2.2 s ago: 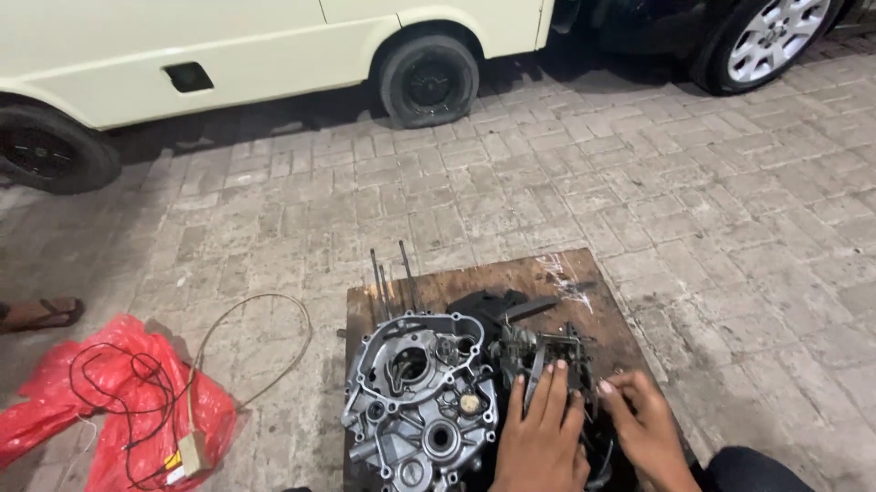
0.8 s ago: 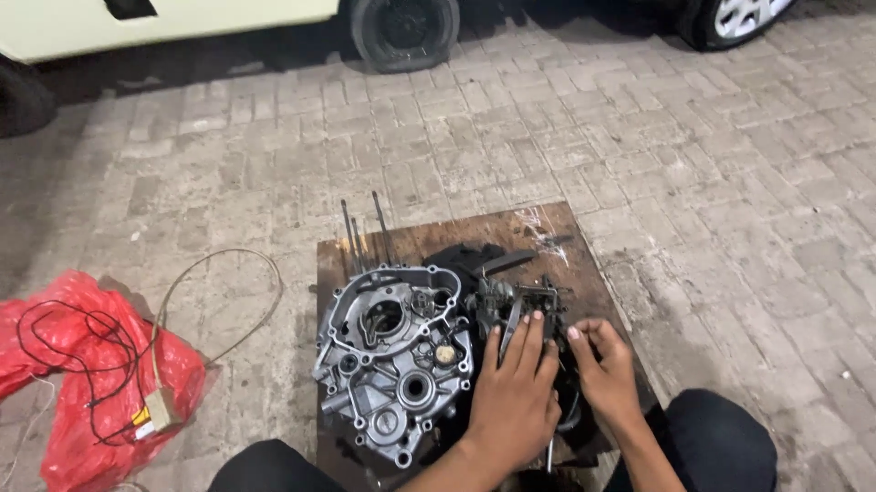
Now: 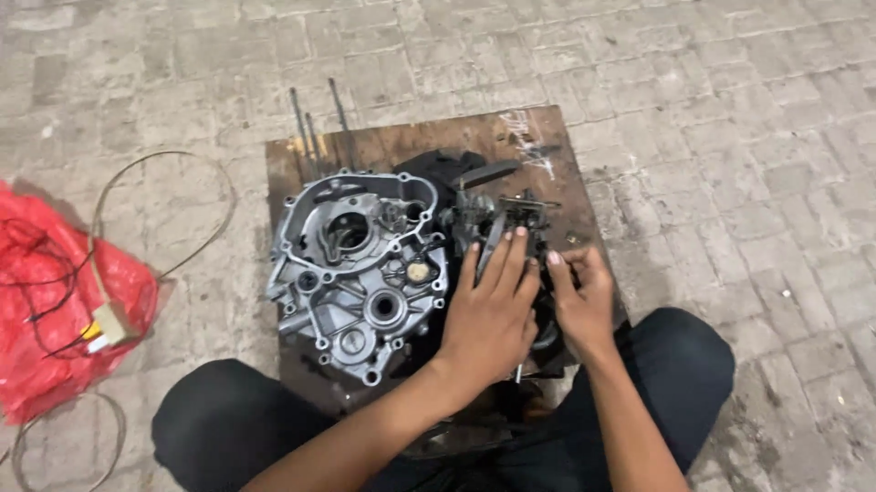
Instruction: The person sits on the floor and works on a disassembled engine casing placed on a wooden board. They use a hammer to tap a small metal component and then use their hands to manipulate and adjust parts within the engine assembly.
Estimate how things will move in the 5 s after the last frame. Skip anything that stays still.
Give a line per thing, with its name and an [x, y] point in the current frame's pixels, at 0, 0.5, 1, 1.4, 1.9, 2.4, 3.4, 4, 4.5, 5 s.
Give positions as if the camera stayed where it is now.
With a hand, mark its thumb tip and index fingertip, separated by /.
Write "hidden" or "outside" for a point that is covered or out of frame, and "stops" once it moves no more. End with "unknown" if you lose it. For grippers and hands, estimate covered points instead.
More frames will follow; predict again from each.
right hand: [555, 256]/[555, 260] [563, 244]/[564, 253] [556, 251]/[554, 263] [558, 257]/[556, 269] [567, 241]/[563, 254] [556, 259]/[556, 267] [558, 259]/[556, 265] [551, 268]/[548, 265] [557, 251]/[556, 253] [554, 271]/[555, 275]

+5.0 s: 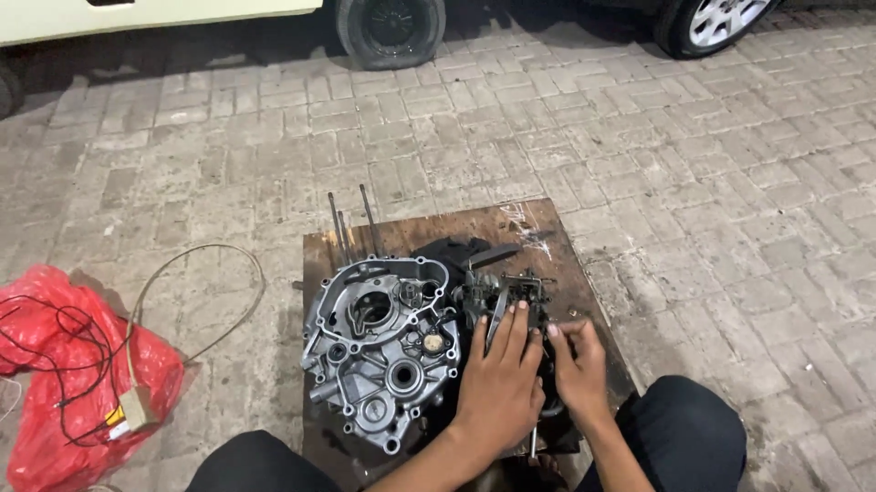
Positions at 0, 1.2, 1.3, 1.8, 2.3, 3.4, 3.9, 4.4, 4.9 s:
left hand: [536, 382]/[530, 331] [532, 378]/[527, 327] [533, 378]/[526, 327] [531, 374]/[526, 327] [531, 379]/[525, 326] [523, 365]/[521, 324] [524, 366]/[522, 331] [520, 355]/[525, 339] [522, 359]/[528, 338]
right hand: [554, 333]/[555, 337] [552, 331]/[554, 334] [556, 313]/[558, 317] [553, 326]/[552, 329] [556, 330]/[555, 334] [556, 312]/[559, 319] [556, 308]/[555, 316] [557, 316]/[557, 322] [557, 303]/[558, 310]

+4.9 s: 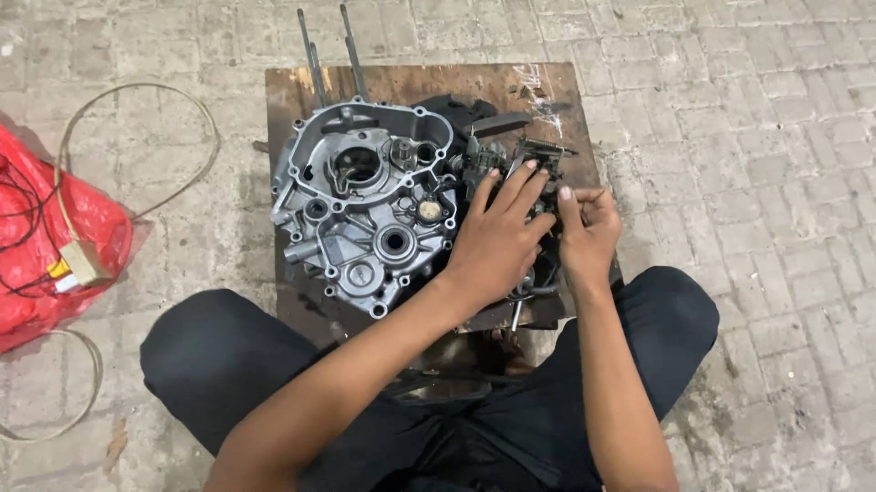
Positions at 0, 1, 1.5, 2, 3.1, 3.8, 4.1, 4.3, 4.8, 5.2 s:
left hand: [529, 242]/[543, 219] [532, 236]/[538, 217] [533, 236]/[540, 217] [530, 236]/[540, 216] [532, 247]/[540, 218] [535, 247]/[544, 216] [536, 249]/[544, 218] [535, 248]/[542, 218] [541, 308]/[537, 285] [529, 291]/[535, 278]
right hand: [571, 190]/[568, 199] [570, 195]/[565, 207] [568, 208]/[560, 220] [568, 198]/[563, 211] [561, 202]/[556, 216] [562, 201]/[556, 214] [563, 214]/[557, 226] [568, 189]/[563, 202] [577, 215]/[573, 208] [564, 238]/[558, 238]

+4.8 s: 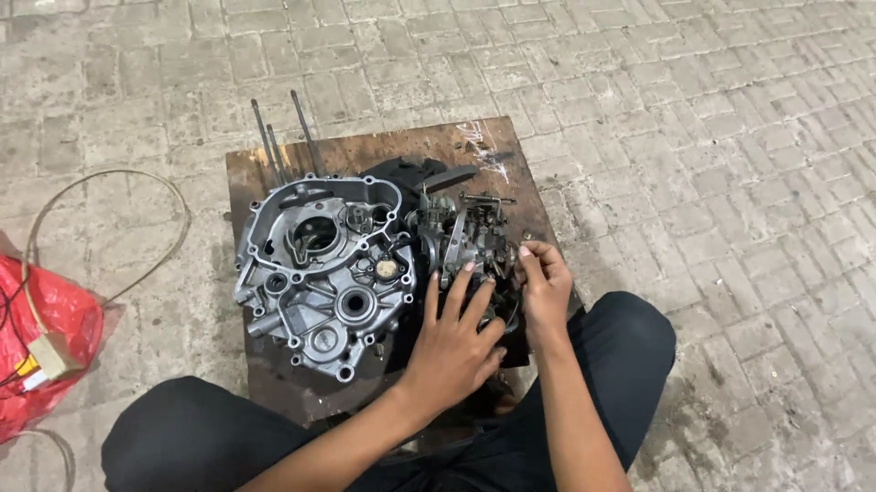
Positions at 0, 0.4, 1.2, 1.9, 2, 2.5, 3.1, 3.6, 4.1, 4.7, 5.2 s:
small metal clip: hidden hidden [509, 284] [509, 285] [508, 280] [500, 274] [499, 259] [497, 259] [515, 265] hidden hidden
left hand: [500, 350]/[492, 329] [487, 335]/[490, 322] stops
right hand: [525, 254]/[522, 247] [518, 277]/[513, 277] [514, 278]/[509, 276] [517, 284]/[512, 282] [521, 283]/[515, 279] [506, 279]/[505, 275] [500, 265]/[498, 270] [499, 264]/[499, 274] [519, 272]/[519, 264] [517, 310]/[520, 309] [528, 280]/[530, 269]

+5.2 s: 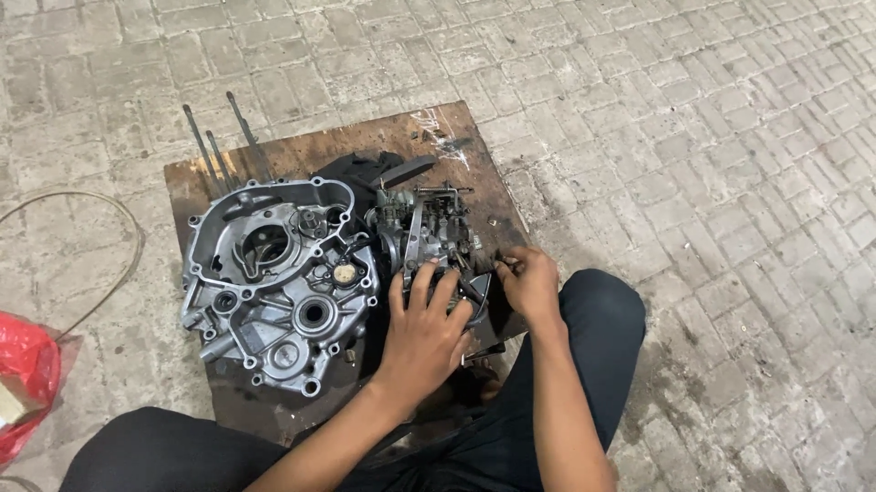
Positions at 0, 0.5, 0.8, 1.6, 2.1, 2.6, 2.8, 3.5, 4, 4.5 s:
small metal clip: hidden [481, 258] [470, 260] [456, 259] [458, 258] [464, 256] [472, 255] [485, 305] [472, 315] [481, 280]
right hand: [501, 268]/[503, 256] [485, 263]/[488, 255] [478, 264]/[474, 259] [463, 264]/[467, 259] [467, 264]/[467, 260] [471, 261]/[470, 259] [478, 258]/[470, 260] [495, 307]/[487, 311] [478, 323]/[475, 310] [483, 286]/[483, 279]

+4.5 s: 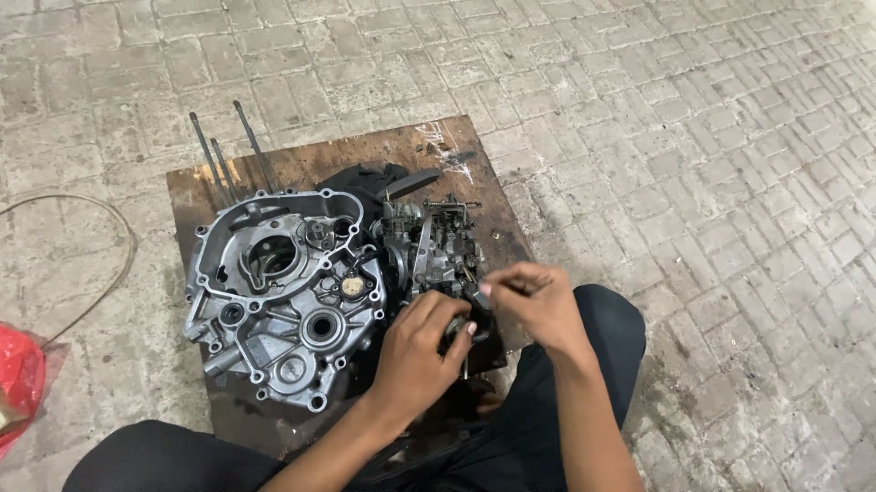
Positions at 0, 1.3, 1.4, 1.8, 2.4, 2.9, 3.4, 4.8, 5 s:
left hand: [465, 329]/[465, 310] [466, 344]/[457, 339] [466, 343]/[458, 338] [451, 304]/[454, 285] [428, 298]/[423, 224] [433, 301]/[425, 223] [434, 303]/[435, 230] stops
right hand: [484, 292]/[483, 285] [470, 279]/[475, 273] [468, 275]/[473, 273] [465, 272]/[469, 268] [476, 285]/[480, 282] [476, 283]/[478, 280] [479, 288]/[480, 287] [472, 269]/[474, 273] [476, 282]/[477, 287]

